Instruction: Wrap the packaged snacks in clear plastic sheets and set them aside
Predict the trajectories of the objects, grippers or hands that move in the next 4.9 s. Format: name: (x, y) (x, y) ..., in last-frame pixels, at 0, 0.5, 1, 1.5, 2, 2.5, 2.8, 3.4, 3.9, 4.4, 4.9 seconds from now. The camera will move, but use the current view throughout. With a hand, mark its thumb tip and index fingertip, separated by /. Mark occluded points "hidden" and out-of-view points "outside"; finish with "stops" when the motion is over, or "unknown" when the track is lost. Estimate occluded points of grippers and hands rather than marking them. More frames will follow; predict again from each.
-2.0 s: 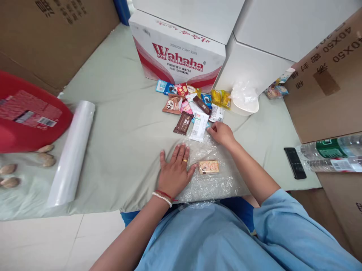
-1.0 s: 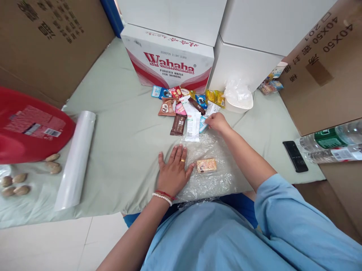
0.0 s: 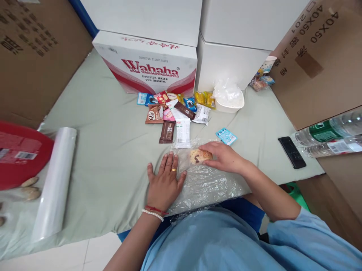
light blue snack packet: (226, 136) (226, 136) (226, 136) (226, 136) (226, 136) (226, 136) (226, 136) (234, 138) (201, 169) (200, 170) (198, 167)
beige cracker packet: (200, 156) (167, 116) stops
yellow snack packet: (203, 98) (199, 97) (198, 98) (195, 92) (198, 116) (193, 169) (197, 170) (216, 167) stops
left hand: (183, 172)/(178, 154) (183, 171)/(177, 154) (183, 172)/(178, 155) (182, 171)/(178, 155) (185, 171)/(176, 154) (183, 170)/(176, 154) (183, 170)/(176, 153) (177, 173)/(172, 155) (184, 183)/(186, 165) (193, 182)/(202, 172) (186, 180)/(184, 165)
right hand: (201, 162)/(194, 149) (200, 101)/(201, 100) (208, 96)/(205, 96) (191, 94)/(198, 92) (205, 125)/(200, 109) (203, 174)/(195, 163) (204, 176)/(198, 163) (231, 141)/(232, 134) (203, 177)/(199, 169) (201, 180)/(199, 174) (206, 175)/(199, 170)

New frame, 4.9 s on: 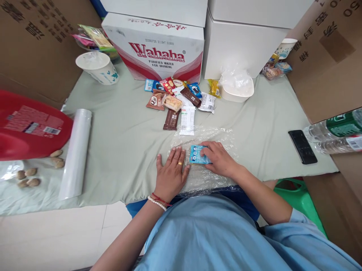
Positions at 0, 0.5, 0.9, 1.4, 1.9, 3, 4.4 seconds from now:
clear plastic sheet: (204, 163) (204, 163) (203, 160) (202, 150) (202, 149) (192, 151) (214, 154)
left hand: (188, 164)/(186, 150) (181, 174)/(179, 157) (173, 191)/(178, 189) (171, 158)/(171, 159) (152, 146)/(152, 140) (201, 164)/(204, 164) (206, 164)/(212, 155)
right hand: (207, 162)/(201, 156) (204, 171)/(204, 157) (228, 187)/(222, 185) (229, 155)/(227, 158) (230, 142)/(229, 141) (208, 160)/(196, 156) (226, 150)/(224, 143)

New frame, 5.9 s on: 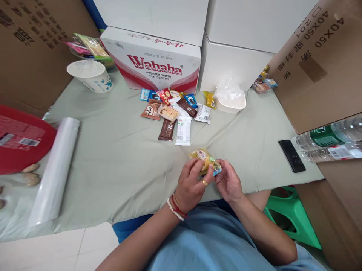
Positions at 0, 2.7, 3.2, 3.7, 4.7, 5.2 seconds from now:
light blue snack packet: (216, 170) (268, 75) hidden hidden hidden hidden
clear plastic sheet: (207, 162) (263, 80) hidden hidden hidden hidden
white paper cup with teal print: (90, 76) (90, 76) (90, 76) (87, 73) (196, 167) (194, 162)
crumpled clear plastic wad: (86, 68) (86, 68) (86, 68) hidden hidden (226, 99)
right hand: (224, 160)/(214, 164) (254, 84)/(264, 81) (246, 116)/(253, 124) (252, 171)/(252, 171) (192, 172)/(189, 167) (229, 95)/(229, 88)

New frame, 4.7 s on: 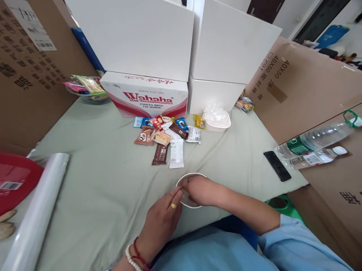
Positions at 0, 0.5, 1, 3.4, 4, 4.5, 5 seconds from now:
white paper cup with teal print: (191, 190) (189, 184) (188, 184) hidden hidden (249, 88) (249, 88)
clear plastic bowl: (90, 92) (90, 92) (90, 92) (90, 92) (87, 97) (102, 130) (180, 117)
bunch of assorted snack packets: (86, 85) (86, 85) (86, 85) (86, 86) (83, 93) (94, 130) (168, 117)
left hand: (179, 204)/(184, 192) (180, 201)/(187, 199) (181, 200)/(189, 199) (100, 112)/(93, 99) (101, 112)/(96, 102) (99, 150)/(99, 149) (161, 124)/(153, 125)
right hand: (188, 195)/(184, 190) (214, 120)/(214, 114) (214, 119)/(212, 116) unknown

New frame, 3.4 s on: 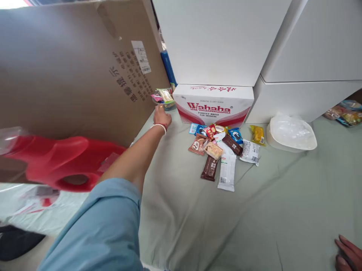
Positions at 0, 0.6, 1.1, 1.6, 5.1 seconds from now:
clear plastic bowl: (165, 102) (162, 106) (170, 139) (243, 137) outside
bunch of assorted snack packets: (163, 96) (160, 102) (164, 135) (228, 130) (235, 140)
left hand: (168, 117)/(165, 106) (169, 117)/(167, 109) (165, 152)/(165, 151) (221, 141)/(213, 140) (182, 228)/(180, 224)

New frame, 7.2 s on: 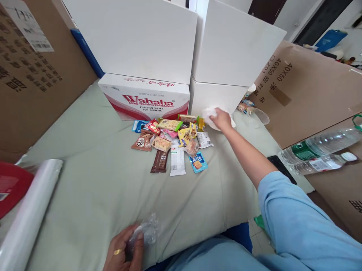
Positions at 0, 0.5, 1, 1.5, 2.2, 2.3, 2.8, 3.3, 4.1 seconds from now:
bunch of crumpled plastic sheets: (211, 116) (227, 108) (220, 118) (225, 124) stops
small clear plastic sheet: (146, 231) (160, 220) (175, 209) (190, 198) (204, 195) (205, 192) (202, 186) (203, 187) (190, 196)
right hand: (211, 117)/(213, 113) (223, 110)/(225, 111) (222, 123)/(227, 118) (201, 199)/(196, 186) (211, 182)/(212, 182) (212, 181)/(214, 181) (211, 183)/(208, 186) (203, 199)/(206, 198) (215, 187)/(218, 190)

